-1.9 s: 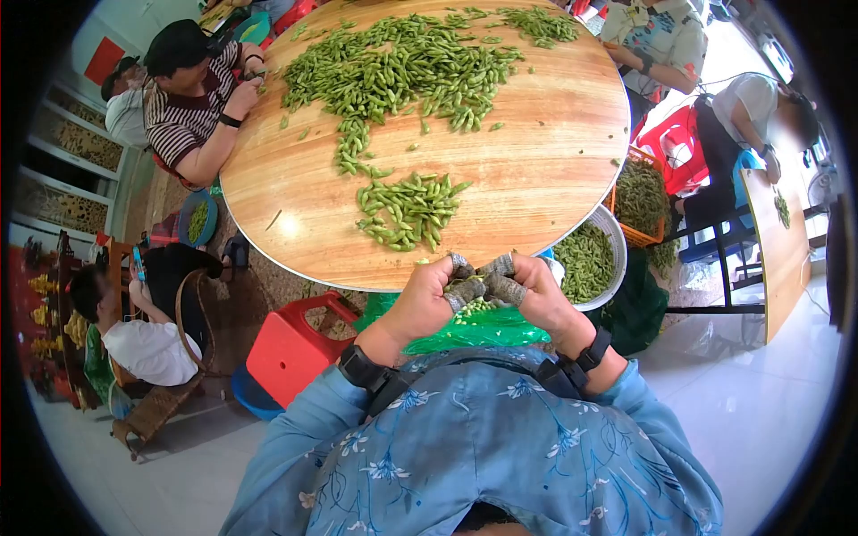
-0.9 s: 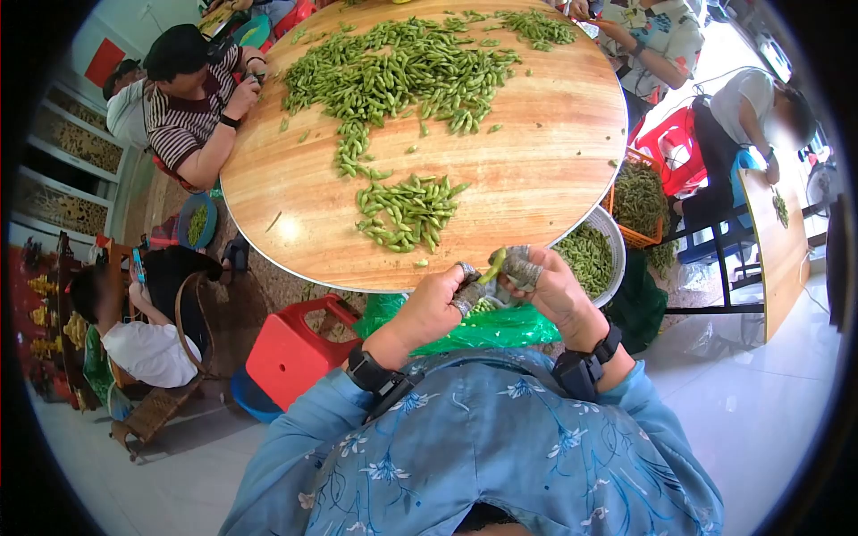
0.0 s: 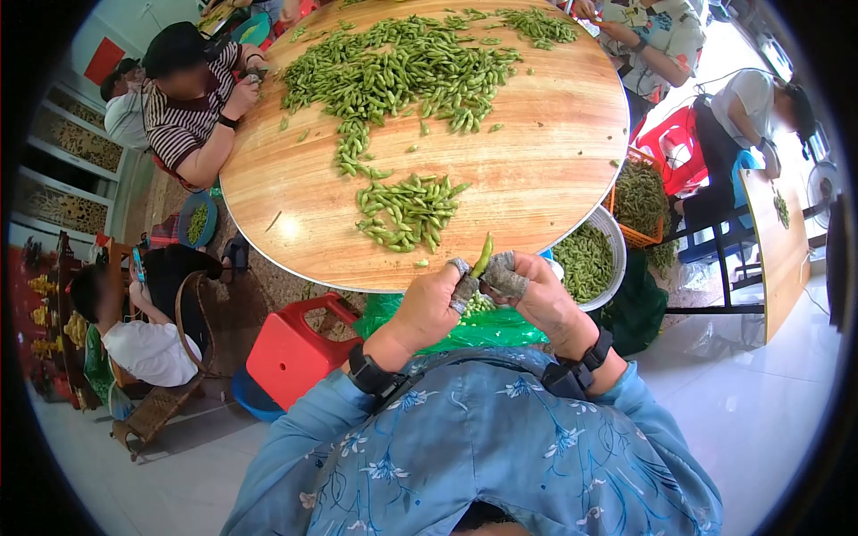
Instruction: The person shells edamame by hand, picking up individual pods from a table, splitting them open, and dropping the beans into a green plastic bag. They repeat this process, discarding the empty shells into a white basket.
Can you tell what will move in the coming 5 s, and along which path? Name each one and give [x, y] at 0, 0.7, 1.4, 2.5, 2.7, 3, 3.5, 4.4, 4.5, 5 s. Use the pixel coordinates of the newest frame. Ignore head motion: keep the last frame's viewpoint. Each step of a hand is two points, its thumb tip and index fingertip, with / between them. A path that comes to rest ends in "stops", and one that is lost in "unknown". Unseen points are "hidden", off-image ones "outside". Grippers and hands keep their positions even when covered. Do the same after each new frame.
green edamame pod: [483, 257] [479, 260] [473, 259] [487, 263] [487, 260] [491, 263] [486, 261] [468, 260] [463, 257] [459, 253]
left hand: [467, 290]/[466, 280] [468, 285]/[466, 278] [456, 275]/[464, 278] [465, 275]/[474, 294] [465, 279]/[467, 275] [468, 281]/[474, 280] [461, 276]/[463, 276] [457, 265]/[460, 263] [459, 265]/[460, 264] [468, 267]/[461, 262]

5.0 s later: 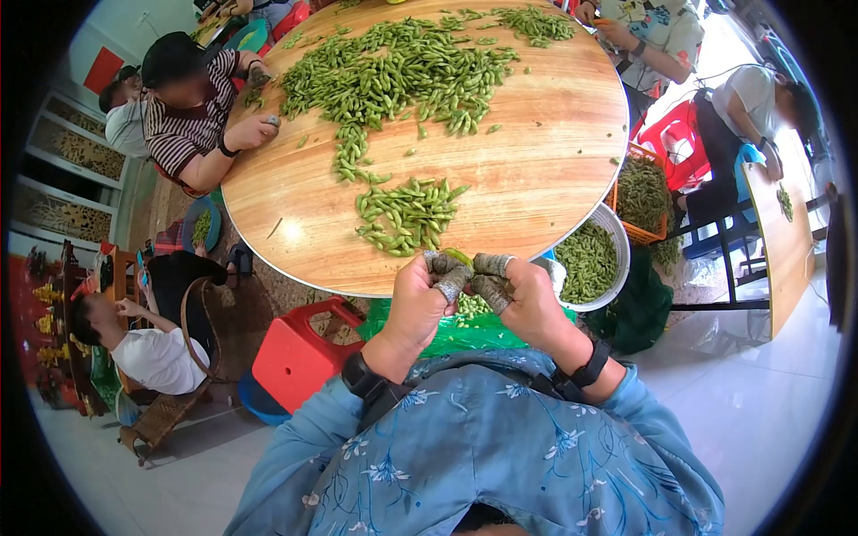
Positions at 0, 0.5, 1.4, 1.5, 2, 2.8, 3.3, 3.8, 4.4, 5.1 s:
green edamame pod: [459, 257] [457, 262] [466, 279] [464, 279] [457, 277] [447, 273] [447, 273] hidden hidden hidden
left hand: [464, 272]/[458, 267] [468, 281]/[463, 271] [460, 286]/[456, 278] [463, 287]/[458, 278] [467, 295]/[461, 288] [473, 315]/[468, 300] [469, 319]/[465, 308] [419, 315]/[417, 308] [410, 258]/[402, 244] [425, 273]/[421, 267]
right hand: [481, 287]/[478, 278] [499, 293]/[490, 279] [477, 290]/[473, 291] [483, 289]/[480, 285] [488, 301]/[486, 299] [479, 314]/[469, 315] [544, 285]/[540, 279] [455, 287]/[436, 277] [606, 259]/[600, 245] [562, 294]/[562, 287]

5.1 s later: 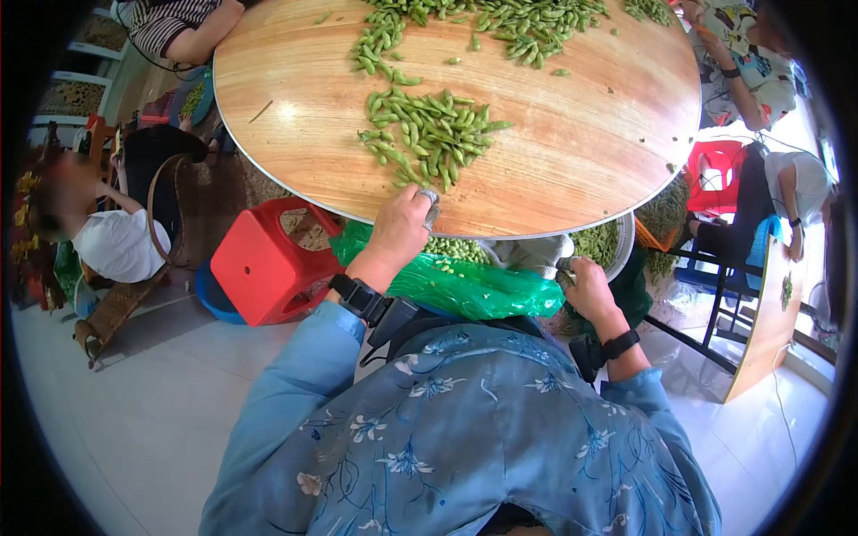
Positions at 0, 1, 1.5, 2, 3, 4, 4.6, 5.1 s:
green edamame pod: hidden hidden hidden hidden hidden [480, 226] [493, 275] [504, 280]
left hand: [432, 211]/[429, 202] [422, 306]/[420, 296] [428, 292]/[421, 288] [427, 274]/[428, 269] [393, 163]/[399, 150] [470, 231]/[468, 211] [483, 279]/[478, 274] [481, 284]/[477, 285]
right hand: [572, 283]/[575, 276] [545, 319]/[530, 302] [545, 307]/[545, 294] [554, 312]/[557, 304] [546, 285]/[553, 278] [483, 239]/[476, 224] [524, 279]/[519, 260] [527, 302]/[506, 290]

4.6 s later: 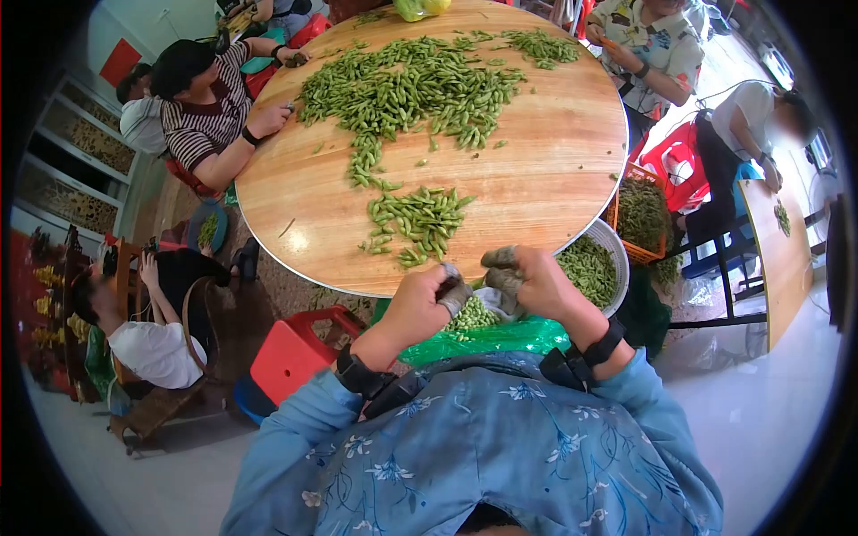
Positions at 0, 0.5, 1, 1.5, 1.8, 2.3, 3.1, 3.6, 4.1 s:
left hand: [466, 289]/[463, 288] [461, 287]/[460, 289] [465, 287]/[464, 288] [468, 282]/[467, 279] [461, 273]/[468, 278] [391, 260]/[394, 249] [403, 234]/[403, 229] [460, 277]/[464, 278] [472, 282]/[473, 283]
right hand: [492, 280]/[487, 272] [489, 283]/[476, 283] [484, 276]/[479, 281] [486, 272]/[478, 272] [485, 276]/[478, 276] [617, 283]/[620, 280] [508, 263]/[501, 263] [485, 268]/[474, 275] [487, 273]/[483, 276]

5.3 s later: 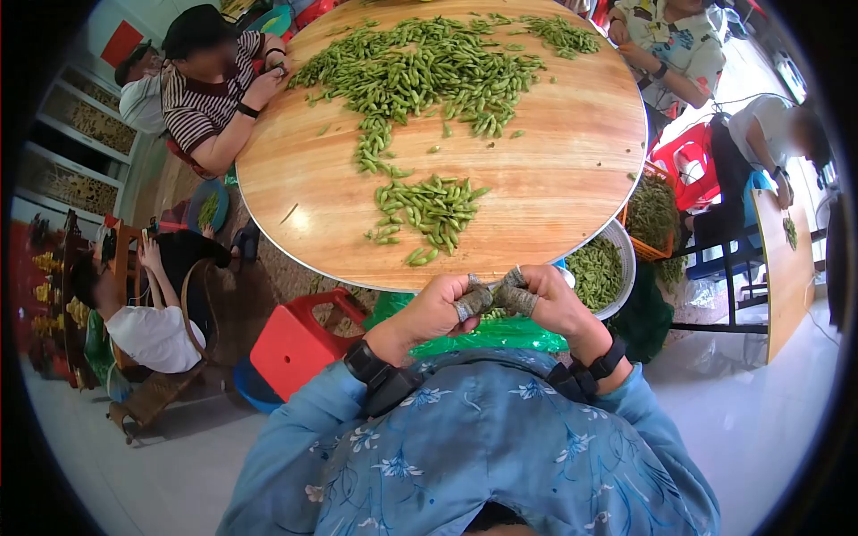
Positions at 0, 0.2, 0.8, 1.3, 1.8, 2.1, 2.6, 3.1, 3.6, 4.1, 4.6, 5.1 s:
green edamame pod: hidden hidden hidden hidden [478, 266] [491, 269] [502, 272] [503, 276] [504, 279] [495, 283] [493, 290] [498, 277]
left hand: [487, 295]/[486, 308] [486, 294]/[487, 303] [468, 297]/[471, 281] [442, 254]/[439, 244] [472, 277]/[477, 261] [477, 272]/[479, 267] [487, 275]/[482, 272] [491, 280]/[486, 277] [494, 285]/[487, 281] [502, 289]/[493, 285] [506, 310]/[502, 298] [483, 284]/[487, 272]
right hand: [502, 298]/[502, 301] [501, 300]/[505, 300] [563, 264]/[562, 258] [550, 278]/[547, 276] [493, 270]/[484, 260] [524, 263]/[512, 258] [520, 275]/[509, 272] [520, 279]/[507, 275] [525, 279]/[510, 278] [519, 280]/[511, 279] [517, 286]/[503, 285] [511, 284]/[501, 281]

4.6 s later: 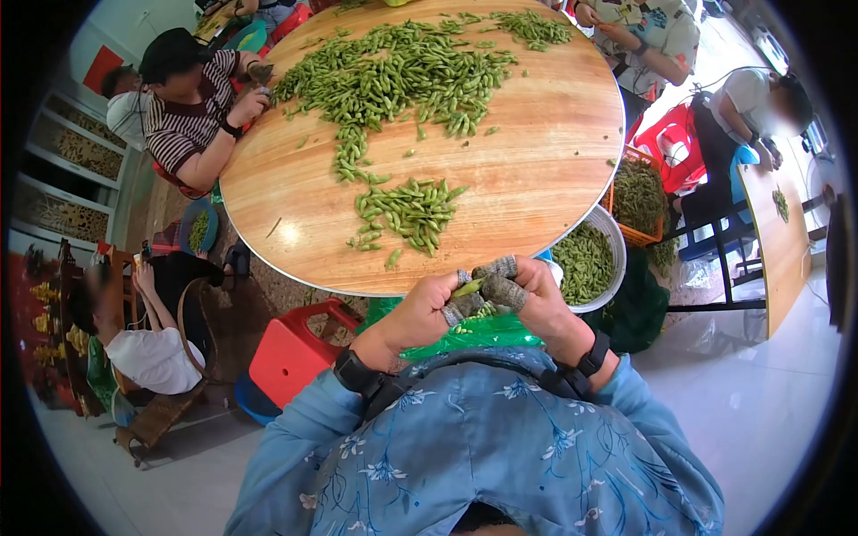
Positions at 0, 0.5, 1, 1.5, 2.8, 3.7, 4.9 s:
green edamame pod: [468, 288] [473, 274] [476, 289] [470, 271] [467, 281] [473, 288] [476, 251]
left hand: [483, 307]/[479, 295] [459, 282]/[462, 271] [470, 298]/[471, 290] [467, 276]/[469, 260] [469, 289]/[467, 259] [463, 300]/[468, 272] [474, 270]/[480, 267]
right hand: [491, 282]/[478, 282] [485, 280]/[476, 278] [493, 280]/[480, 286] [476, 273]/[473, 272] [475, 286]/[474, 274] [485, 278]/[477, 281] [487, 255]/[476, 249]

